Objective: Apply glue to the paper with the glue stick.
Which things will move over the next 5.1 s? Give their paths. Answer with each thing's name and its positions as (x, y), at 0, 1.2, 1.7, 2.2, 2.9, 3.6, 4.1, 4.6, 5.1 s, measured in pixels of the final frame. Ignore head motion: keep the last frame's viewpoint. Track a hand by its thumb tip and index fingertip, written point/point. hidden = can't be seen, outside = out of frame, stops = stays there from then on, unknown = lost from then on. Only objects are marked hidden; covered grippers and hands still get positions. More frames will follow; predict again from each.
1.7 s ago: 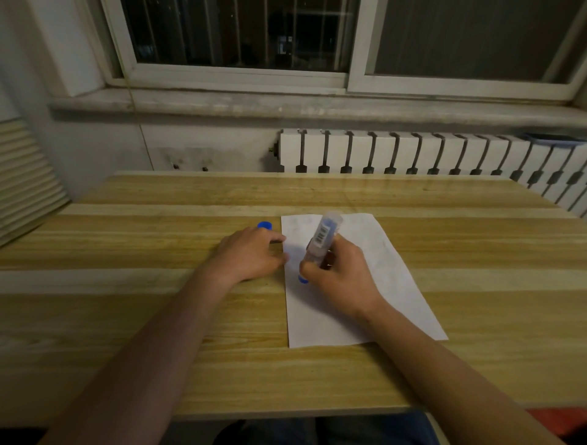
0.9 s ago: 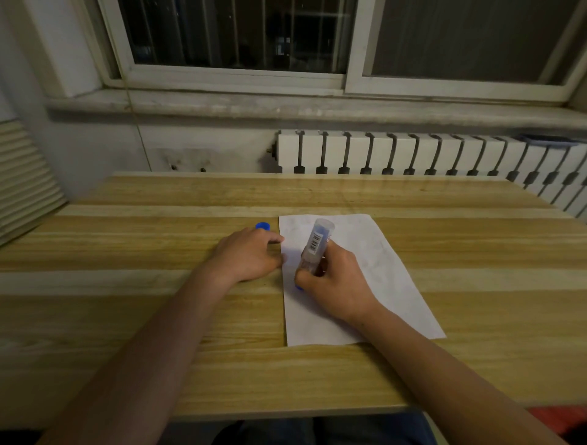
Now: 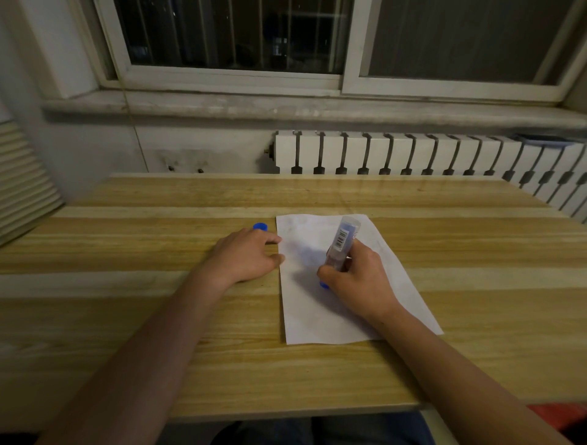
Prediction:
clear glue stick tube: (338, 250) (376, 249) (388, 249) (407, 251) (412, 250) (379, 250) (308, 260) (308, 263) (322, 263)
right hand: (321, 269)/(332, 266) (359, 266)/(366, 266) (371, 263)/(378, 265) (388, 263)/(395, 263) (392, 262)/(402, 265) (359, 265)/(361, 259) (291, 275)/(297, 272) (291, 280)/(296, 273) (304, 281)/(312, 275)

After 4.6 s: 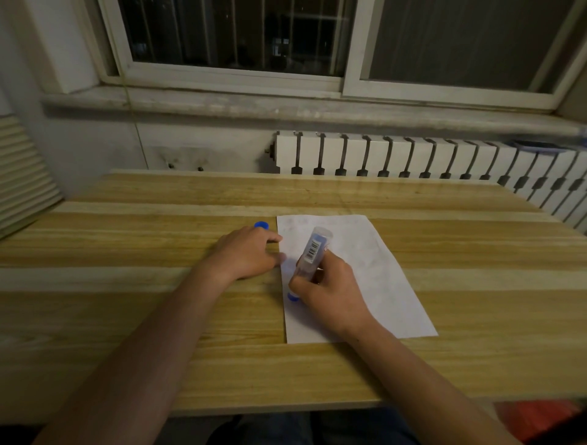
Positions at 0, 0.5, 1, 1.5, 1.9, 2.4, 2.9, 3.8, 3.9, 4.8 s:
clear glue stick tube: (309, 261) (322, 261) (335, 261) (350, 260) (362, 260) (376, 261) (388, 261) (421, 262) (422, 262) (418, 260)
right hand: (292, 278)/(297, 271) (305, 279)/(313, 273) (318, 278)/(324, 271) (332, 276)/(336, 268) (344, 277)/(344, 267) (358, 276)/(359, 267) (370, 276)/(370, 269) (401, 274)/(402, 270) (401, 274)/(403, 270) (394, 275)/(396, 266)

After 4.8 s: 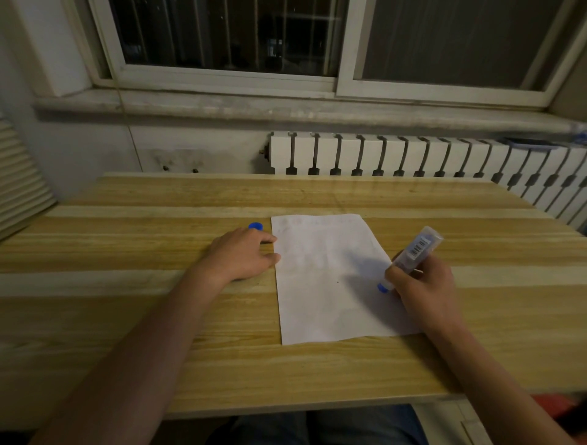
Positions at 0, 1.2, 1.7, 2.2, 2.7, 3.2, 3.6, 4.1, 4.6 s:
clear glue stick tube: (411, 258) (308, 277) (324, 275) (335, 273) (366, 269) (392, 266) (406, 266) (427, 266) (431, 266)
right hand: (388, 273)/(389, 265) (289, 297)/(297, 288) (305, 297)/(313, 289) (316, 293)/(324, 286) (346, 285)/(350, 279) (373, 281)/(372, 277) (387, 282)/(385, 277) (403, 277)/(405, 276) (406, 274)/(410, 273)

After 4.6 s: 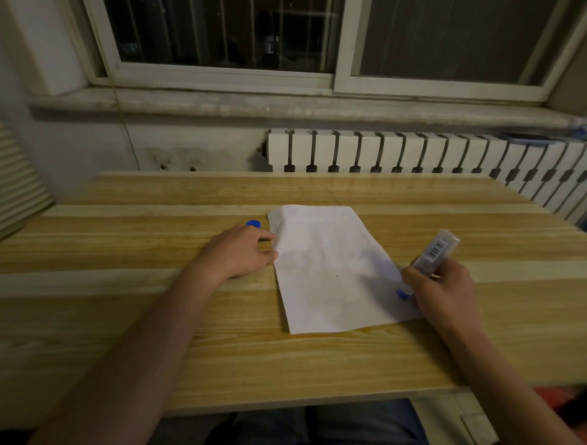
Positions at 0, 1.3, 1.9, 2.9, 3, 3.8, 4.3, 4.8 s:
clear glue stick tube: (428, 261) (303, 285) (325, 282) (368, 279) (371, 279) (411, 277) (432, 276) (437, 276)
right hand: (403, 270)/(407, 269) (283, 303)/(288, 294) (308, 302)/(312, 297) (352, 300)/(355, 298) (356, 300)/(358, 298) (391, 293)/(391, 288) (410, 290)/(409, 286) (415, 289)/(416, 288)

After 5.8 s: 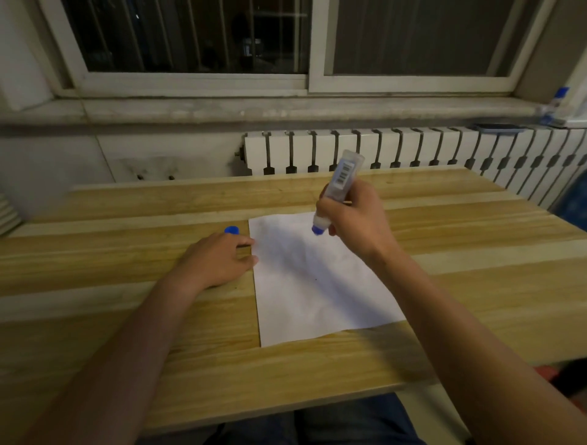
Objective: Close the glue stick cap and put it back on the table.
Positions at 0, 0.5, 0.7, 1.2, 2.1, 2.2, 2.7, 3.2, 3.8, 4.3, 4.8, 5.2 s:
clear glue stick tube: (337, 191) (320, 204) (324, 203) (322, 210) (305, 209) (304, 210) (301, 211) (300, 215) (288, 215) (285, 214) (249, 217) (232, 212)
blue glue stick cap: (232, 230) (234, 234) (227, 231) (232, 235) (266, 228) (266, 229) (267, 228) (267, 226) (259, 222) (253, 218) (219, 204) (209, 183)
left hand: (257, 254)/(255, 237) (251, 240)/(252, 235) (241, 228)/(236, 235) (242, 241)/(232, 234) (273, 238)/(267, 223) (274, 238)/(269, 224) (263, 219)/(272, 229) (276, 236)/(271, 215) (254, 210)/(262, 219) (254, 211)/(258, 213) (206, 186)/(221, 204) (213, 187)/(208, 171)
right hand: (317, 205)/(320, 201) (305, 210)/(312, 203) (308, 207)/(314, 202) (307, 211)/(309, 211) (294, 209)/(293, 208) (292, 211)/(291, 209) (290, 216)/(286, 208) (289, 205)/(282, 217) (297, 208)/(294, 216) (296, 201)/(296, 219) (264, 224)/(264, 219) (240, 226)/(243, 224)

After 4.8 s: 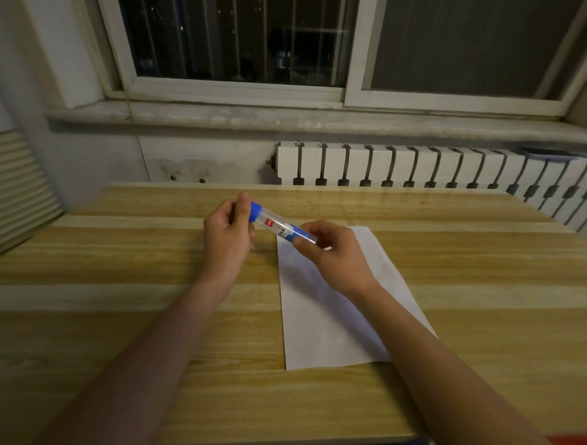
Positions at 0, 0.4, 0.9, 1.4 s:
clear glue stick tube: (283, 228) (265, 222) (263, 229) (270, 239)
blue glue stick cap: (252, 212) (245, 191) (256, 196) (269, 207)
left hand: (243, 194)/(255, 213) (249, 195)/(246, 179) (261, 208)/(254, 189) (274, 221)/(268, 202)
right hand: (297, 237)/(297, 232) (271, 237)/(274, 235) (264, 242)/(267, 235) (273, 251)/(274, 238)

